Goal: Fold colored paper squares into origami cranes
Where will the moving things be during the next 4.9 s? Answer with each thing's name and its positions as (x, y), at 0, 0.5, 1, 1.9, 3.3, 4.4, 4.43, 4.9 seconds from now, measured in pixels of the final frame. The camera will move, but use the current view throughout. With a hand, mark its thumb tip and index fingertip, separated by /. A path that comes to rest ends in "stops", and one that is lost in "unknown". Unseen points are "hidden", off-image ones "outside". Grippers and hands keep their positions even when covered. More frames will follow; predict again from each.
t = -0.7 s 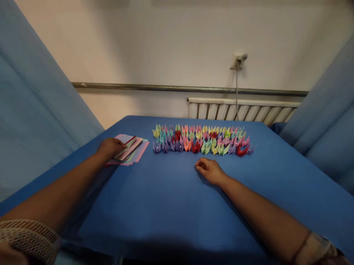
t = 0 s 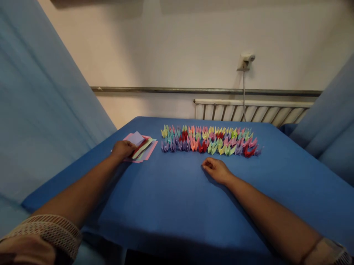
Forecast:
lavender paper square: (135, 140) (155, 138) (199, 161) (201, 160) (202, 163) stops
left hand: (140, 147)/(135, 150) (152, 136)/(150, 137) (194, 157)/(190, 153) (196, 160)/(194, 155) (195, 170)/(193, 171) (193, 165)/(194, 156) (193, 164)/(194, 155) (194, 165)/(194, 167)
right hand: (204, 167)/(203, 168) (203, 163)/(202, 165) (212, 153)/(205, 153) (207, 160)/(205, 157) (211, 177)/(212, 173) (205, 168)/(209, 169) (204, 168)/(208, 169) (202, 167)/(204, 173)

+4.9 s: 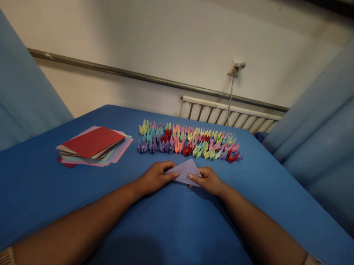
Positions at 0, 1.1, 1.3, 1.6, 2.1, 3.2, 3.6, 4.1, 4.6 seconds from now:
lavender paper square: (185, 173) (189, 163) (187, 166) (184, 174) (179, 170) (183, 174) stops
left hand: (179, 174)/(178, 175) (172, 158)/(172, 163) (174, 164)/(172, 166) (178, 173)/(177, 173) (178, 169)/(175, 171) (182, 176)/(182, 172) (179, 167)/(180, 172) (176, 164)/(176, 175) (177, 165)/(178, 173)
right hand: (188, 176)/(189, 183) (194, 166)/(194, 175) (191, 169)/(192, 177) (187, 176)/(191, 183) (187, 176)/(191, 179) (184, 176)/(185, 183) (189, 168)/(191, 181) (191, 166)/(195, 176) (189, 170)/(192, 176)

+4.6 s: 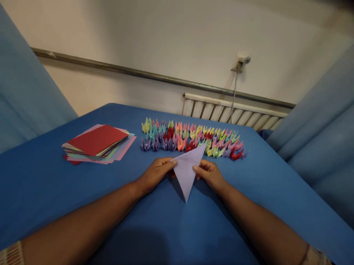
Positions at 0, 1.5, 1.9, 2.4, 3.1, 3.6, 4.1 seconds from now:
lavender paper square: (187, 169) (188, 179) (192, 172) (187, 173) (184, 161) (182, 162) (180, 172)
left hand: (180, 163)/(181, 170) (185, 171)/(181, 175) (179, 161)/(174, 167) (184, 166)/(183, 166) (180, 157)/(179, 158) (180, 158)/(180, 157) (183, 169)/(185, 167)
right hand: (193, 168)/(195, 173) (187, 175)/(185, 175) (192, 168)/(193, 174) (186, 175)/(190, 180) (177, 181)/(184, 188) (175, 215)/(182, 221) (183, 187)/(177, 183)

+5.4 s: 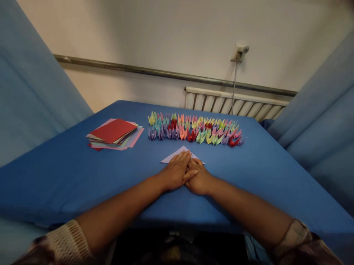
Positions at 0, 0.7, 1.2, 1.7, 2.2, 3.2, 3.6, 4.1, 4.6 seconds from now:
lavender paper square: (181, 155) (186, 156) (180, 154) (178, 156) (183, 155) (181, 147) (179, 149) (182, 164) (184, 154)
left hand: (196, 175)/(190, 156) (191, 179)/(189, 157) (190, 180)/(189, 155) (168, 173)/(158, 154) (189, 165)/(184, 149) (175, 153)/(177, 144) (170, 161)/(172, 163) (173, 168)/(181, 163) (176, 156)/(175, 152)
right hand: (180, 179)/(175, 162) (188, 168)/(193, 153) (174, 160)/(179, 148) (181, 162)/(183, 149) (180, 162)/(183, 149) (195, 145)/(193, 145) (193, 152)/(191, 139) (194, 170)/(190, 165) (193, 160)/(197, 159)

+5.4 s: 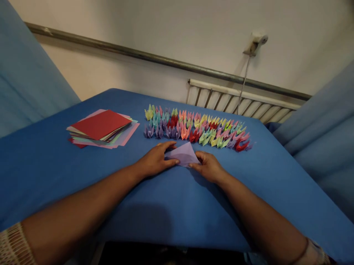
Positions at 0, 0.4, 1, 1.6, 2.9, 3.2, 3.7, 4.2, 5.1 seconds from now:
lavender paper square: (185, 155) (182, 165) (185, 161) (174, 151) (172, 151) (177, 153) (180, 153) (179, 154) (184, 163)
left hand: (179, 162)/(178, 145) (181, 161)/(179, 162) (181, 162)/(179, 162) (171, 152)/(172, 139) (201, 174)/(197, 152) (181, 167)/(177, 147) (179, 162)/(176, 145) (174, 159)/(174, 148) (176, 184)/(185, 153)
right hand: (189, 165)/(189, 163) (187, 165)/(186, 163) (191, 155)/(192, 160) (172, 181)/(174, 157) (173, 179)/(172, 155) (175, 180)/(180, 157) (194, 166)/(197, 158) (191, 161)/(189, 149) (194, 163)/(193, 154)

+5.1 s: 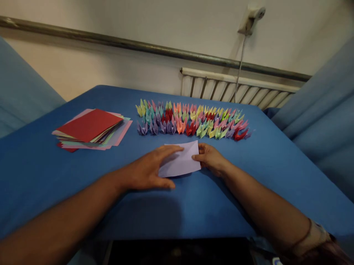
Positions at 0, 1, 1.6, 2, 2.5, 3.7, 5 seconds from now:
lavender paper square: (181, 159) (181, 152) (183, 154) (182, 155) (183, 153) (180, 150) (175, 151)
left hand: (174, 181)/(181, 148) (173, 155)/(171, 135) (175, 160)/(176, 146) (173, 158)/(174, 143) (173, 154)/(170, 136) (169, 145)/(172, 146) (191, 177)/(189, 152)
right hand: (191, 158)/(190, 148) (193, 153)/(194, 139) (190, 156)/(194, 147) (189, 158)/(195, 149) (191, 160)/(193, 152) (191, 149)/(194, 149) (175, 179)/(173, 156)

